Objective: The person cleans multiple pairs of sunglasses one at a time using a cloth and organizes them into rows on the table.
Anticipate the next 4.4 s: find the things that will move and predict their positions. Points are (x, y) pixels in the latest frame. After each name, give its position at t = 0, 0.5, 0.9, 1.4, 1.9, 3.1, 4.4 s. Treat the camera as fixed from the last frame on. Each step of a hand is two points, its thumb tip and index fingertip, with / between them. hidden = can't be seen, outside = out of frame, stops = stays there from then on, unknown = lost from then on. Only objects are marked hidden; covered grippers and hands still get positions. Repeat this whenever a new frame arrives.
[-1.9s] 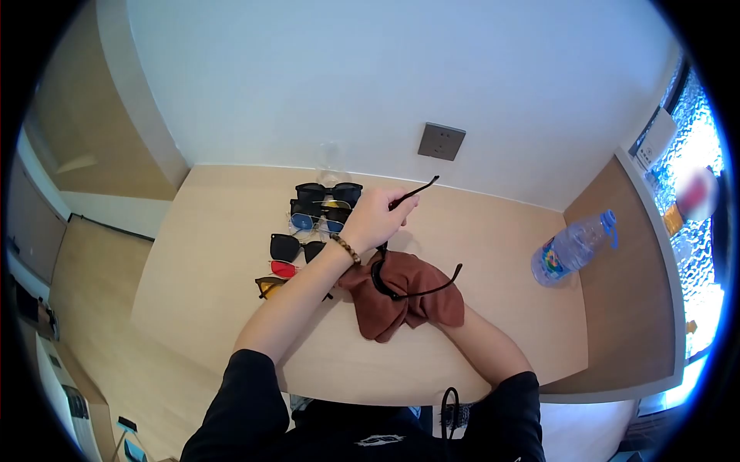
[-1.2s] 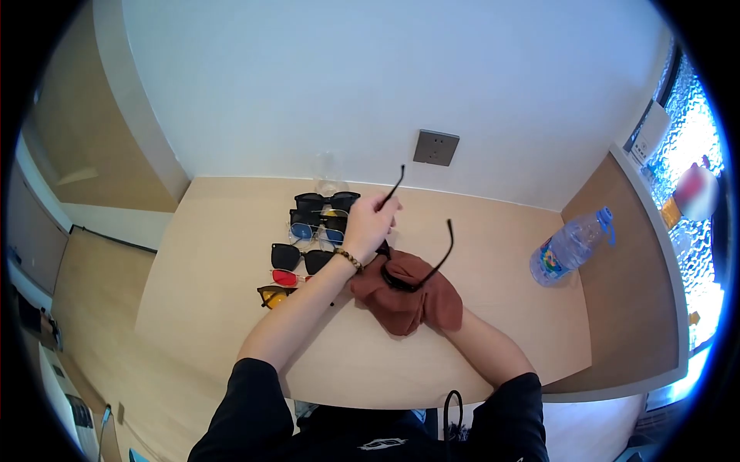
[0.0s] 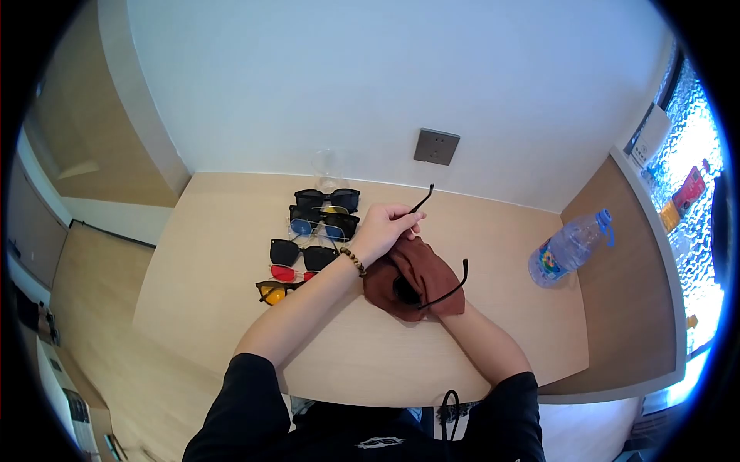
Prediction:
black sunglasses with dark lenses: (399, 268) (400, 264) (396, 258) (411, 256) (411, 256) (368, 251) (426, 185)
reddish-brown cleaning cloth: (416, 281) (409, 286) (409, 280) (413, 279) (418, 278) (394, 295) (466, 238)
left hand: (420, 214)/(424, 219) (424, 229)/(424, 240) (418, 219)/(423, 224) (416, 220)/(423, 228) (418, 223)/(425, 232) (388, 182)/(383, 185) (391, 191)/(387, 178)
right hand: (397, 271)/(387, 245) (395, 268)/(393, 237) (390, 273)/(388, 240) (396, 272)/(396, 247) (390, 283)/(395, 255) (371, 306)/(375, 290) (480, 188)/(465, 216)

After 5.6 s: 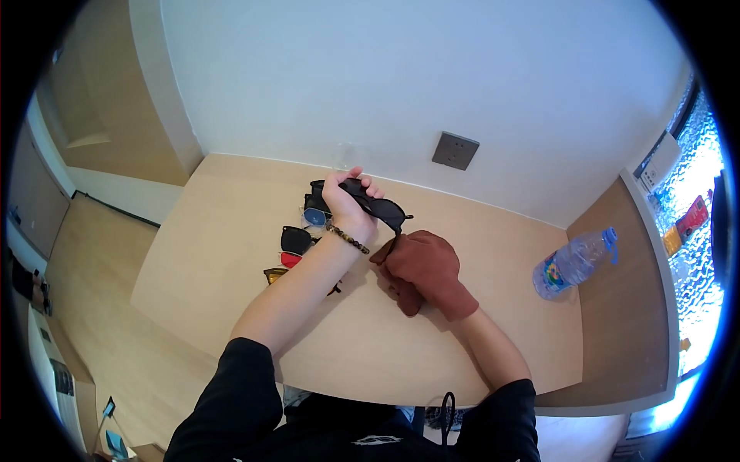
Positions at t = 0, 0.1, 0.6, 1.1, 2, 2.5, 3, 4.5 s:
black sunglasses with dark lenses: (373, 204) (377, 206) (446, 186) (438, 215) (438, 182) (475, 218) stops
reddish-brown cleaning cloth: (424, 271) (426, 273) (456, 250) (447, 262) (465, 264) (419, 275) (430, 255) (447, 258)
sunglasses with yellow-orange lenses: (295, 278) (295, 278) (295, 278) (295, 278) (295, 278) (295, 278) (295, 278) (395, 235)
left hand: (347, 174)/(359, 171) (352, 174)/(365, 171) (415, 176)/(422, 176) (437, 232)/(420, 229) (429, 203)/(428, 180) (463, 232)/(463, 212) (362, 210)/(365, 200) (396, 231)/(391, 220)
right hand: (399, 268)/(401, 268) (404, 271)/(404, 271) (429, 242)/(443, 246) (431, 247)/(441, 241) (451, 232)/(456, 241) (392, 263)/(395, 262) (425, 222)/(411, 239) (422, 237)/(433, 237)

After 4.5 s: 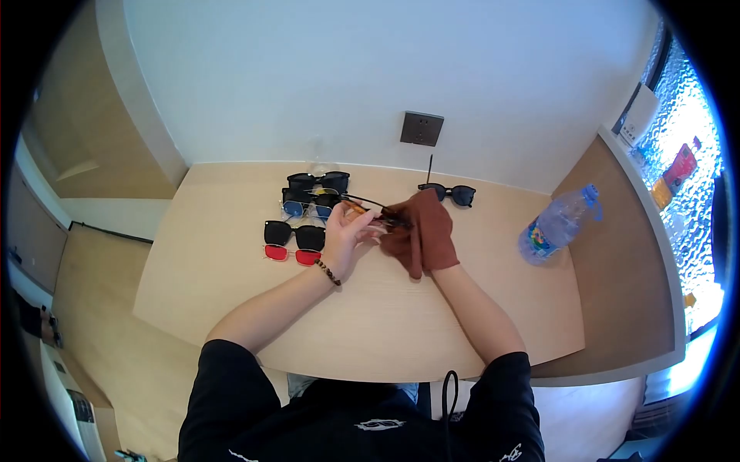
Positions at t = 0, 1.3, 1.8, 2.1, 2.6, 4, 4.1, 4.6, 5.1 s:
reddish-brown cleaning cloth: (423, 233) (418, 247) (412, 251) (411, 246) (411, 248) (414, 258) (414, 260) (418, 249) (419, 251)
sunglasses with yellow-orange lenses: (372, 217) (379, 237) (381, 230) (384, 212) (395, 207) (399, 214) (397, 214) (396, 223) (398, 221)
left hand: (367, 212)/(363, 202) (346, 199)/(351, 196) (358, 204)/(355, 189) (378, 216)/(380, 203) (394, 242)/(390, 220) (395, 263)/(396, 218) (395, 256)/(391, 213) (385, 250)/(389, 220) (385, 251)/(389, 217)
right hand: (395, 215)/(408, 214) (403, 240)/(395, 245) (397, 233)/(390, 242) (389, 215)/(383, 222) (399, 215)/(391, 226) (385, 232)/(390, 238) (386, 229)/(390, 236) (400, 226)/(400, 225) (406, 218)/(399, 224)

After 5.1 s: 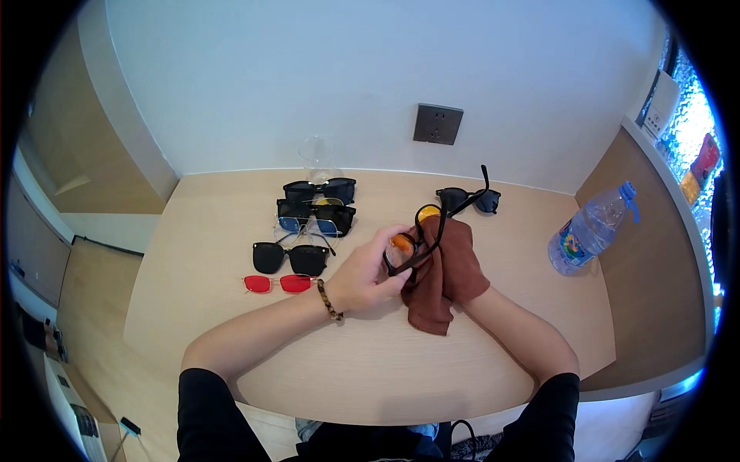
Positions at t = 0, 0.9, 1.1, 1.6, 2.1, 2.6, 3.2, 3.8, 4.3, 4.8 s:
reddish-brown cleaning cloth: (443, 269) (443, 266) (439, 269) (438, 265) (436, 251) (428, 229) (425, 266) (416, 259) (421, 250) (405, 267)
sunglasses with yellow-orange lenses: (415, 233) (400, 231) (389, 232) (434, 215) (400, 239) (383, 247) (390, 254) (375, 241) (351, 225) (371, 234)
left hand: (403, 271)/(406, 228) (390, 251)/(389, 215) (386, 245)/(378, 209) (411, 274)/(400, 225) (444, 342)/(463, 306) (444, 305)/(445, 255) (418, 262)/(396, 216) (393, 239)/(386, 229) (368, 214)/(372, 210) (387, 225)/(391, 219)
right hand: (426, 230)/(418, 236) (426, 228)/(427, 229) (414, 246)/(415, 239) (425, 226)/(424, 241) (403, 255)/(417, 254) (421, 242)/(414, 236) (418, 237)/(411, 230) (428, 233)/(420, 222) (453, 215)/(443, 204) (412, 251)/(404, 235)

